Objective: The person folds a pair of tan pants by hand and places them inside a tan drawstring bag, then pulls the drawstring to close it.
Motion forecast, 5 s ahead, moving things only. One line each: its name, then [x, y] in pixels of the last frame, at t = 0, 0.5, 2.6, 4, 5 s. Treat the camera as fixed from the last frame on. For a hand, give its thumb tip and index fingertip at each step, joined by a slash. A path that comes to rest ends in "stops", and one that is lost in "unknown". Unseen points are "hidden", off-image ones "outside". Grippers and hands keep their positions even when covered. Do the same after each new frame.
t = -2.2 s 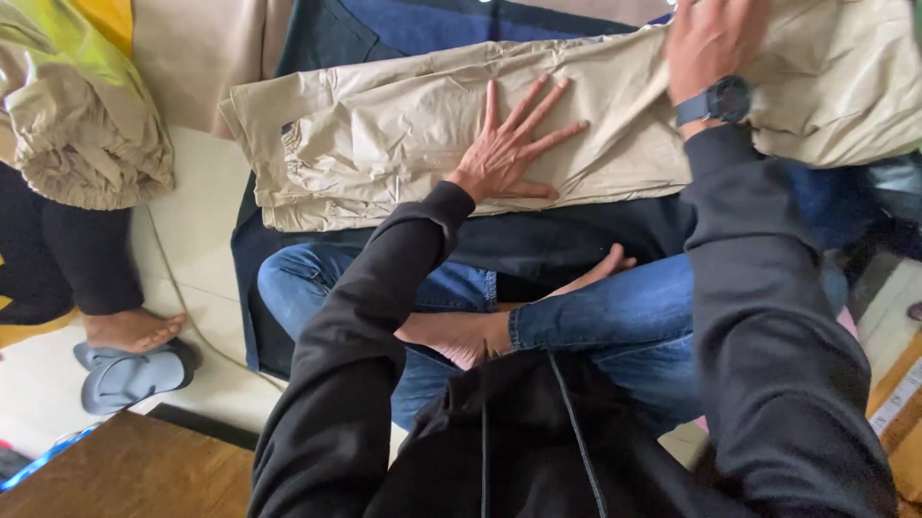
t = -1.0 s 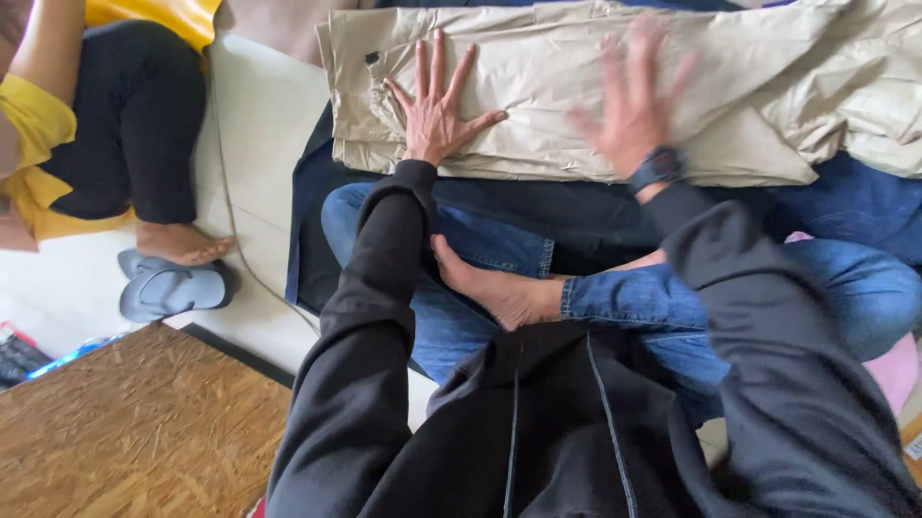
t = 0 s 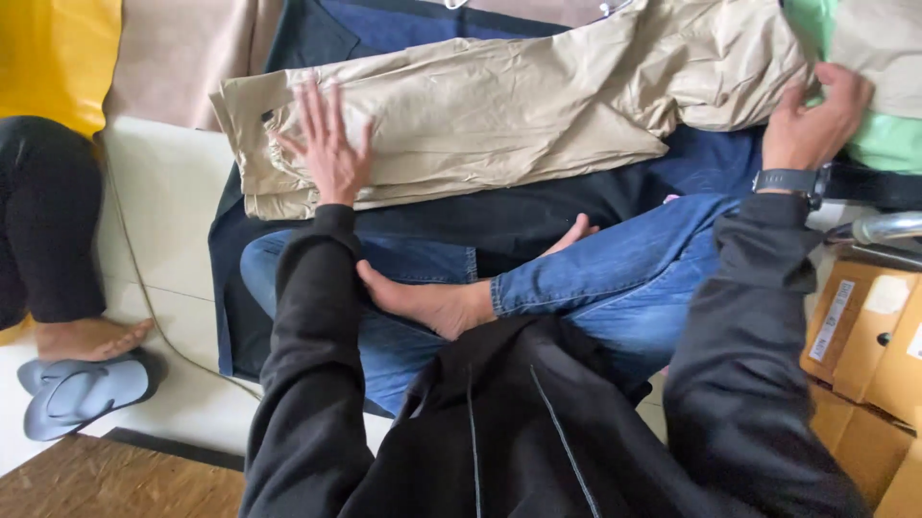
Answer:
tan pants: [533, 108] [539, 105] [581, 90] [425, 126] [404, 124]
left hand: [374, 115]/[335, 79] [435, 162]/[416, 112] [530, 146]/[533, 125] [468, 161]/[409, 91] [369, 141]/[361, 123]
right hand: [798, 82]/[816, 69] [772, 68]/[821, 49] [880, 124]/[849, 44] [578, 162]/[578, 128] [502, 140]/[505, 78]

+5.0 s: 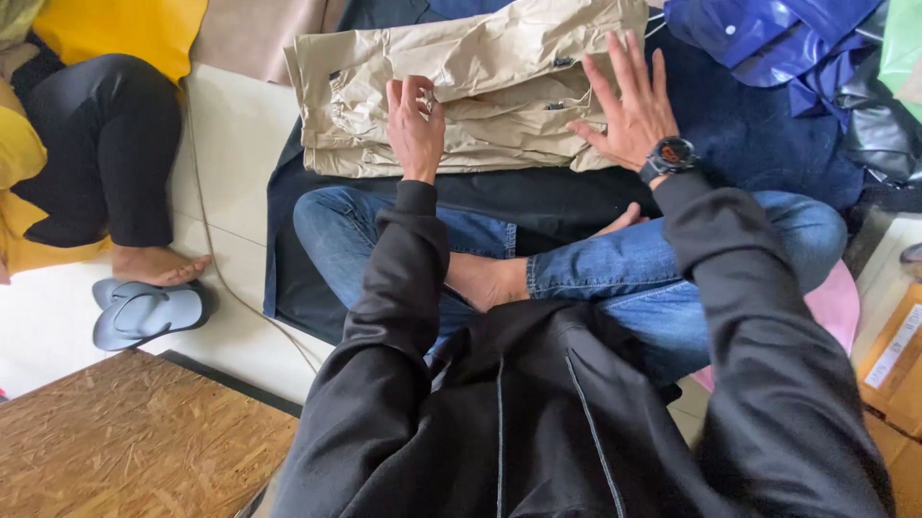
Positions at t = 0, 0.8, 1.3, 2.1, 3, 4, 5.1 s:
left hand: [435, 107]/[431, 88] [454, 128]/[418, 71] [422, 88]/[413, 107] [513, 102]/[490, 60] [515, 106]/[490, 63] [377, 94]/[357, 77] [356, 98]/[340, 100]
right hand: [570, 121]/[584, 55] [560, 96]/[568, 60] [578, 8]/[598, 8] [541, 101]/[559, 52] [505, 69]/[522, 20] [520, 37]/outside [381, 110]/[404, 88]

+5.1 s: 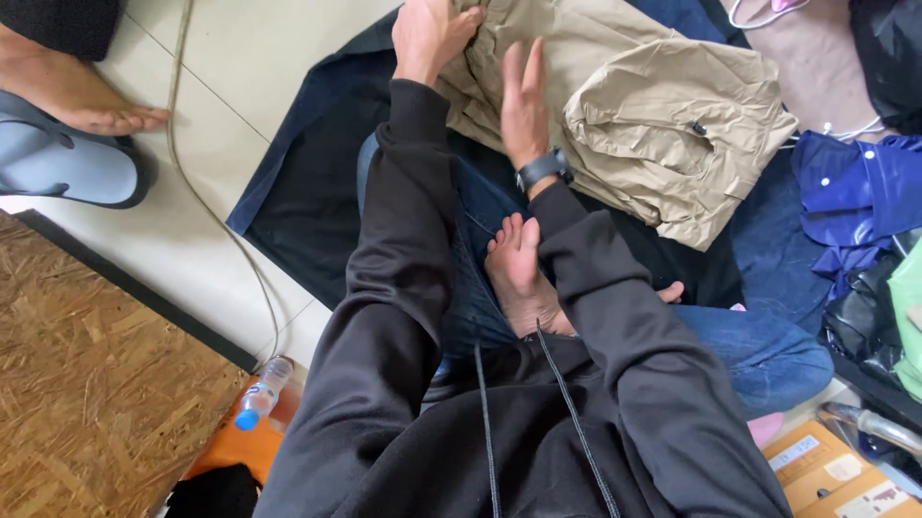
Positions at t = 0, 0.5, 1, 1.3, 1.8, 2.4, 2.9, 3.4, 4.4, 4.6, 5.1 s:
tan pants: [605, 108] [635, 107] [640, 103] [654, 113] [655, 118] [651, 124] [649, 126] [657, 123] [712, 141] [713, 138] [698, 146]
left hand: [477, 8]/outside [581, 70]/[587, 13] [595, 103]/[618, 42] [600, 138]/[623, 52] [604, 136]/[628, 63] [595, 128]/[623, 72] [559, 83]/[517, 58] [569, 82]/[525, 69] [669, 145]/[694, 102] [668, 142]/[701, 90] [678, 161]/[719, 101]
right hand: [516, 61]/[538, 40] [630, 42]/[582, 17] [626, 76]/[605, 84] [623, 95]/[609, 87] [582, 94]/[630, 52] [559, 107]/[605, 69] [578, 107]/[631, 77] [570, 91]/[624, 64] [736, 156]/[679, 107] [721, 139]/[684, 105] [635, 187]/[678, 176]

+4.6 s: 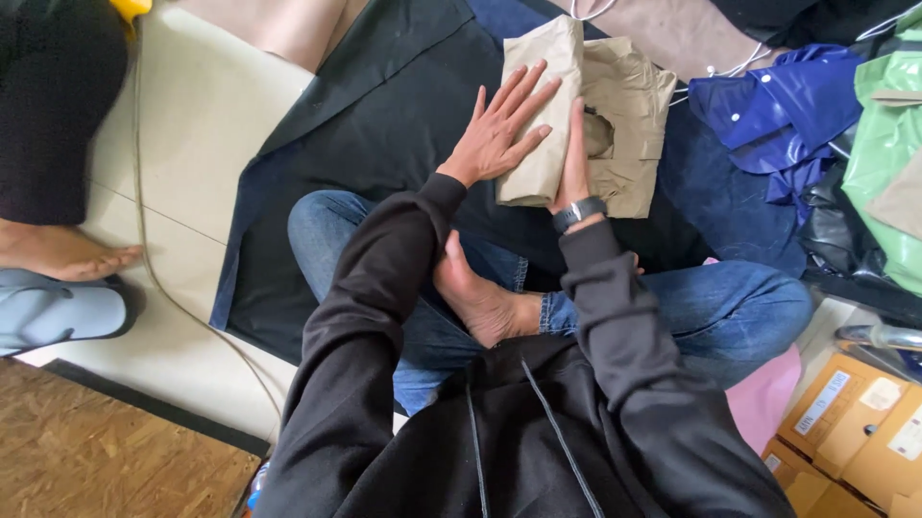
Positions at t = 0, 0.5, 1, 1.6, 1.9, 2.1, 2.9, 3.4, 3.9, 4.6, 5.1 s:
tan pants: [583, 118] [577, 128] [572, 123] [572, 130] [574, 136] [577, 143] [546, 137] [528, 131] [518, 118] [514, 127] [518, 130]
left hand: [549, 133]/[556, 84] [566, 146]/[578, 87] [552, 154]/[577, 93] [521, 115]/[497, 63] [564, 177]/[570, 119] [584, 195]/[604, 123] [557, 180]/[574, 112] [493, 95]/[512, 111] [487, 92]/[498, 91] [498, 40]/[480, 69] [535, 92]/[540, 66]
right hand: [585, 117]/[553, 100] [540, 179]/[574, 158] [478, 197]/[547, 152] [476, 201]/[536, 150] [605, 182]/[604, 174] [627, 174]/[649, 178] [568, 172]/[598, 151] [488, 165]/[527, 120] [475, 165]/[491, 109] [449, 189]/[475, 123] [441, 183]/[472, 138]

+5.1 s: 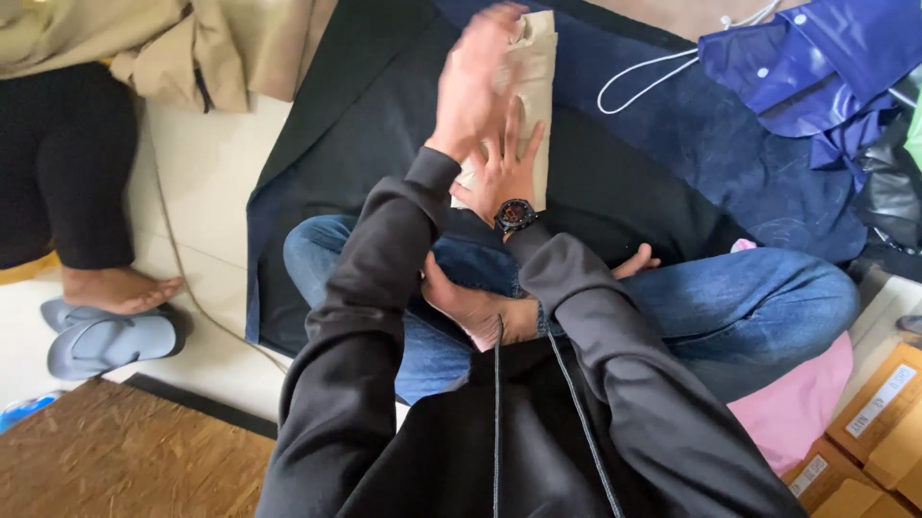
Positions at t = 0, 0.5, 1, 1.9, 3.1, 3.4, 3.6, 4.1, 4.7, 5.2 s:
tan pants: [511, 109] [500, 111] [499, 118] [490, 104] [481, 114] [484, 144] [487, 141] [479, 137] [503, 127] [501, 132]
folded tan garment: hidden hidden hidden hidden [531, 107] [511, 132] [526, 118] [511, 115] [513, 114] [509, 121]
left hand: [521, 66]/[520, 37] [539, 102]/[559, 56] [512, 88]/[524, 44] [526, 106]/[516, 51] [499, 112]/[498, 88] [463, 110]/[489, 98] [486, 108]/[478, 114] [484, 107]/[486, 110] [551, 108]/[556, 59] [546, 140]/[570, 109]
right hand: [446, 175]/[469, 126] [443, 174]/[466, 121] [467, 169]/[475, 121] outside [539, 109]/[535, 107] [520, 161]/[542, 104] [482, 164]/[568, 99] [504, 186]/[496, 134] [461, 196]/[486, 139] [458, 185]/[482, 145]

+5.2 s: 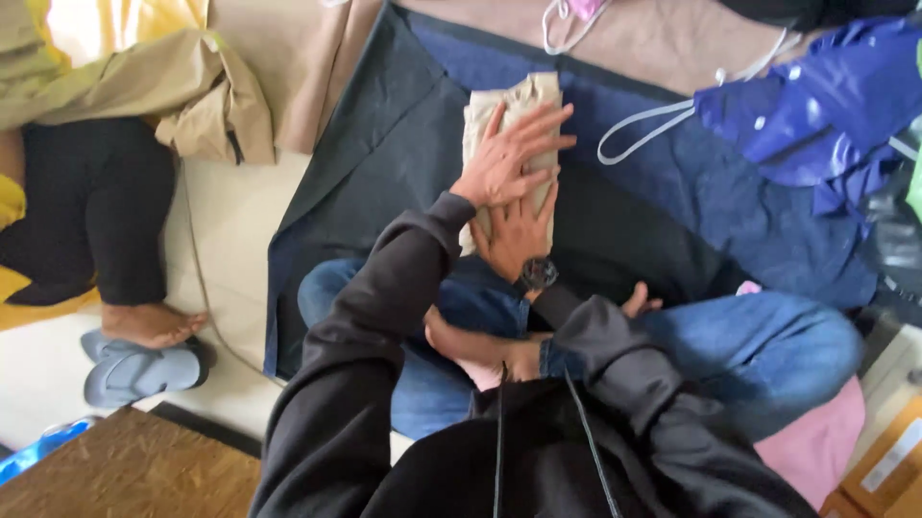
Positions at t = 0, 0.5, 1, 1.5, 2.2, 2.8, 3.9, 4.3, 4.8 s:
tan pants: [509, 165] [520, 154] [506, 144] [512, 157] [529, 178] [504, 172] [383, 147] [440, 169] [589, 202]
tan drawstring bag: outside outside outside outside outside outside [554, 214] [569, 360] [569, 360]
folded tan garment: [516, 155] [528, 148] [514, 144] [519, 156] [538, 175] [510, 170] [388, 144] [448, 169] [596, 200]
left hand: [551, 172]/[573, 143] [508, 119]/[492, 82] [510, 146]/[477, 161] [516, 153]/[489, 149] [534, 182]/[499, 165] [494, 178]/[475, 161] [362, 138]/[353, 139] [431, 187]/[403, 155] [596, 227]/[561, 182]
right hand: [469, 215]/[491, 177] [479, 202]/[494, 164] [512, 189]/[558, 154] [536, 187]/[567, 161] outside outside [561, 242]/[570, 243] [628, 220]/[589, 161] [599, 230]/[620, 180]

